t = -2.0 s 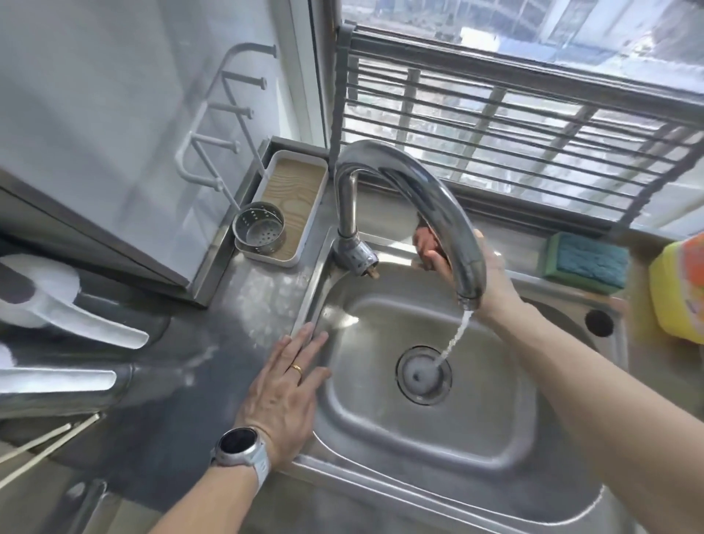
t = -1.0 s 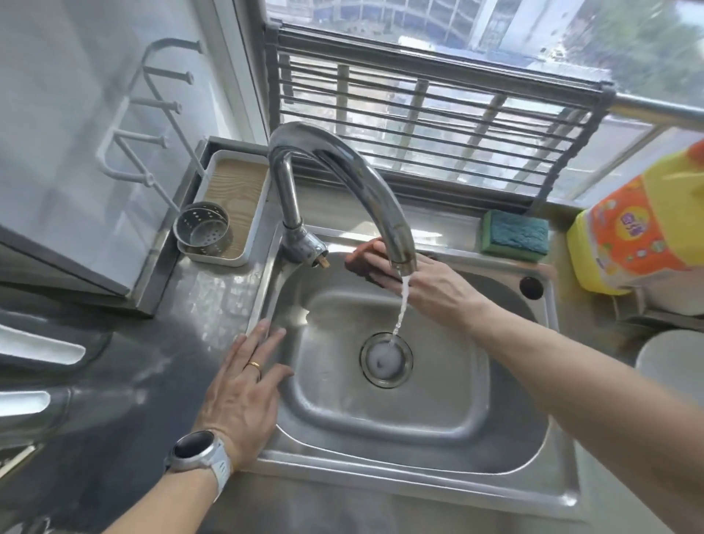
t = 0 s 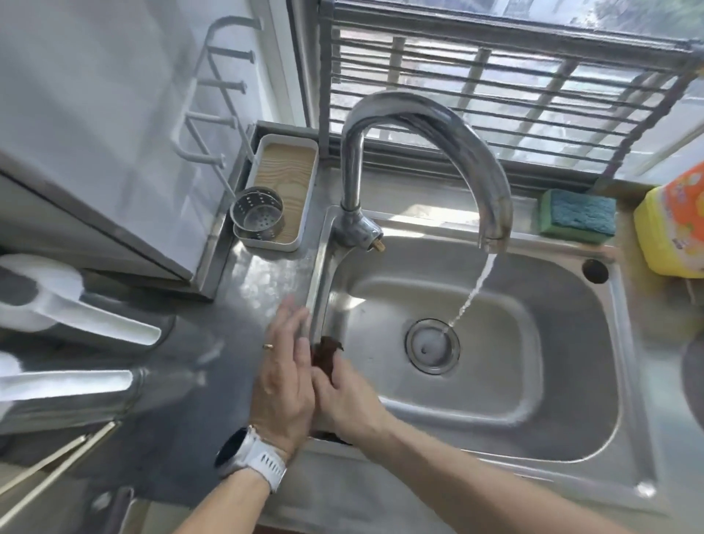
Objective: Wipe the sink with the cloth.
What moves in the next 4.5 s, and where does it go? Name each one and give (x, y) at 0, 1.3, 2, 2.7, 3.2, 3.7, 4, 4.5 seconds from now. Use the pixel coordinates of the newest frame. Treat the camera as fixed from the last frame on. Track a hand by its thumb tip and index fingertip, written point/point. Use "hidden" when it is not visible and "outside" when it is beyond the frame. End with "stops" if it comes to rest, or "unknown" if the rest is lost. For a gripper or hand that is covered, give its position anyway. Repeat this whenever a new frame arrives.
dark brown cloth: (327, 355) (396, 426) (597, 439) (519, 342) (481, 296) (398, 414) (344, 284) (361, 390)
left hand: (299, 339)/(306, 309) (327, 348)/(333, 328) (332, 344)/(333, 327) (338, 350)/(339, 337) (346, 356)/(339, 357) (306, 358)/(333, 320) (297, 360)/(322, 311) (296, 361)/(324, 312)
right hand: (316, 367)/(313, 367) (403, 425)/(403, 440) (611, 480)/(602, 432) unknown

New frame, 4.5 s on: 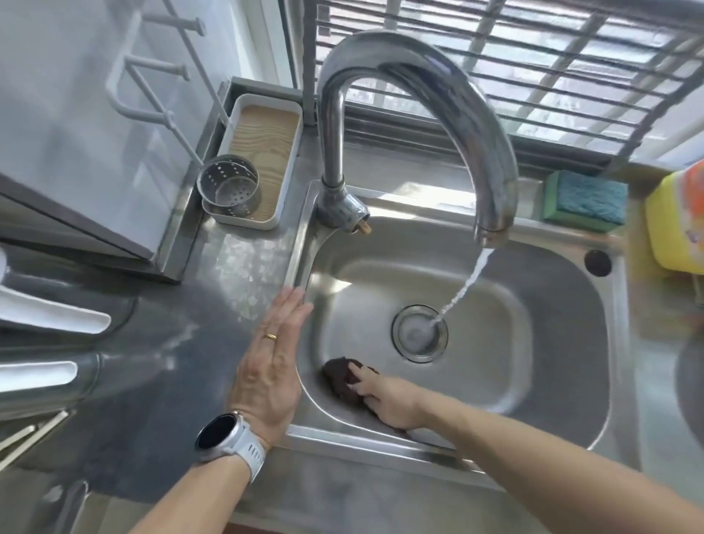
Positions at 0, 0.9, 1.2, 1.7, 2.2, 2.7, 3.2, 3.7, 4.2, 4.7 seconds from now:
dark brown cloth: (344, 379) (335, 361) (461, 384) (361, 291) (495, 374) (337, 308) (399, 375) (405, 377) (499, 319) (328, 362)
left hand: (272, 350)/(303, 299) (275, 347)/(306, 302) (274, 350)/(305, 302) (275, 349)/(305, 302) (273, 351)/(305, 304) (305, 333)/(313, 308) stops
right hand: (368, 393)/(347, 381) (358, 388)/(345, 371) (479, 392)/(456, 391) (374, 302)/(358, 288) (511, 378)/(505, 370) (366, 328)/(358, 317) (414, 378)/(417, 378) (418, 380)/(414, 377) (514, 326)/(507, 316) (336, 376)/(331, 364)

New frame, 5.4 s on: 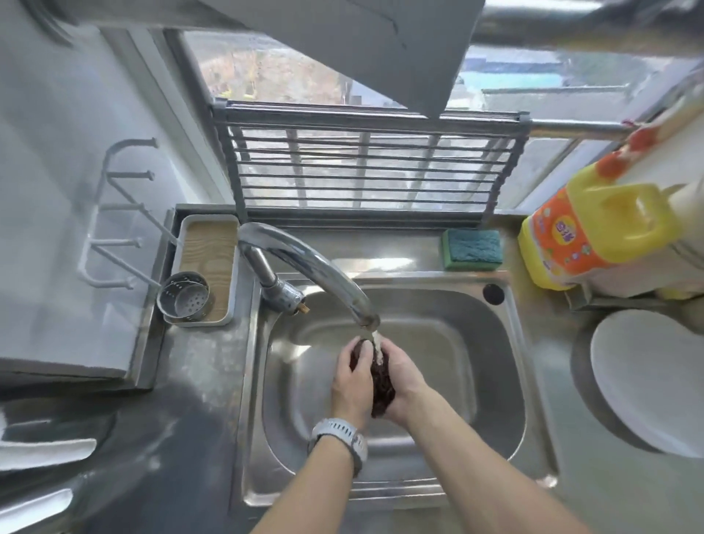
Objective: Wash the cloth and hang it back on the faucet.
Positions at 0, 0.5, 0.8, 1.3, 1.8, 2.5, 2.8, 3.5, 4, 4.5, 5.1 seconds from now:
dark brown cloth: (377, 380) (379, 375) (380, 372) (382, 368) (346, 377) (381, 360) (393, 352) (408, 384) (403, 402) (402, 407) (399, 412)
left hand: (369, 345)/(370, 340) (377, 359)/(377, 342) (381, 358)/(383, 370) (359, 367)/(362, 378) (343, 356)/(353, 354) (359, 307)/(365, 337) (373, 339)/(381, 347) (375, 408)/(370, 377) (394, 413)/(398, 384) (393, 419)/(388, 414) (392, 423)/(389, 422)
right hand: (369, 339)/(358, 356) (373, 363)/(362, 372) (373, 362)/(366, 367) (367, 368)/(363, 374) (351, 332)/(334, 351) (373, 331)/(371, 344) (392, 357)/(393, 344) (440, 351)/(417, 376) (406, 420)/(400, 408) (415, 422)/(411, 416) (409, 415)/(402, 404)

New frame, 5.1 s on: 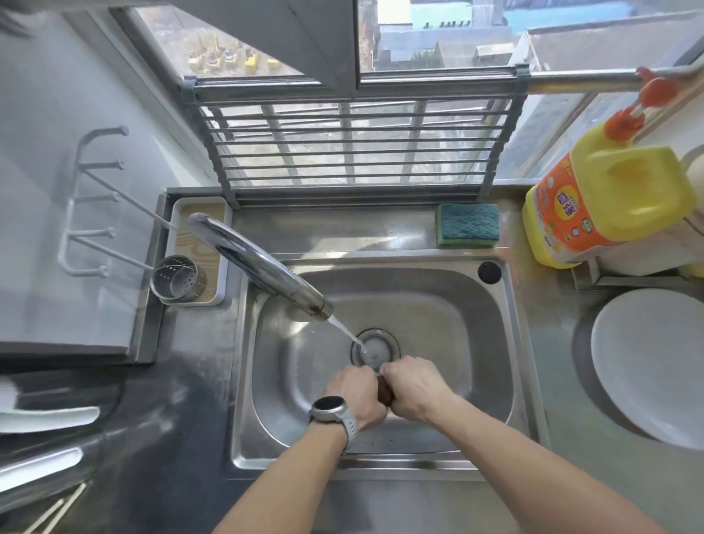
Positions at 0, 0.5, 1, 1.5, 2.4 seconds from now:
dark brown cloth: (384, 390) (366, 385) (318, 403) (313, 407) (235, 270)
left hand: (374, 401)/(373, 400) (343, 391)/(344, 391) (295, 377)/(318, 359) (310, 406)/(301, 351) (189, 308)/(217, 297)
right hand: (394, 394)/(388, 382) (399, 384)/(386, 389) (359, 378)/(352, 361) (301, 421)/(292, 364) (253, 196)/(278, 217)

